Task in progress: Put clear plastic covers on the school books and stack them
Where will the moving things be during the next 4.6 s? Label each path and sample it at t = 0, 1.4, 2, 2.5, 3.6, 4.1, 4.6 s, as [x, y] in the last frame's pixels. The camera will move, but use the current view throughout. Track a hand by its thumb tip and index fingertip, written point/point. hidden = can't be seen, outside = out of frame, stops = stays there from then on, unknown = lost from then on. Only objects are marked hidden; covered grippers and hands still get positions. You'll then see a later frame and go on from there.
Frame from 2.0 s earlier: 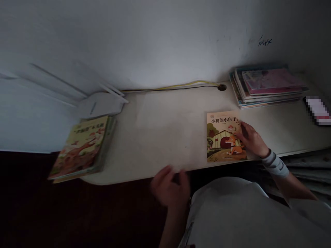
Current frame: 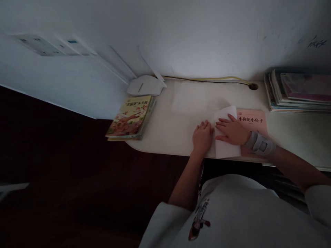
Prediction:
orange picture book with a dog and house: [248, 133] [247, 130] [249, 135] [247, 135] [247, 134] [248, 135] [259, 137]
clear plastic book cover: [212, 132] [214, 130] [219, 133] [218, 133] [215, 132] [211, 130] [252, 121]
left hand: [211, 129]/[211, 124] [213, 129]/[211, 122] [220, 135]/[216, 125] [217, 134]/[214, 124] [210, 139]/[200, 127] [198, 122]/[206, 127] [255, 118]/[249, 111]
right hand: [215, 138]/[214, 130] [219, 131]/[219, 116] [227, 125]/[228, 117] [220, 122]/[222, 111] [226, 120]/[228, 109] [222, 146]/[223, 125] [295, 113]/[276, 104]

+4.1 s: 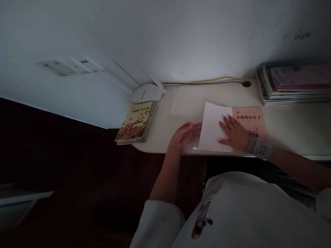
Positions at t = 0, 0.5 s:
orange picture book with a dog and house: [242, 130] [254, 131]
clear plastic book cover: [207, 127] [246, 116]
left hand: [194, 121]/[202, 125] [247, 112]/[243, 106]
right hand: [218, 142]/[219, 122] [286, 104]/[268, 98]

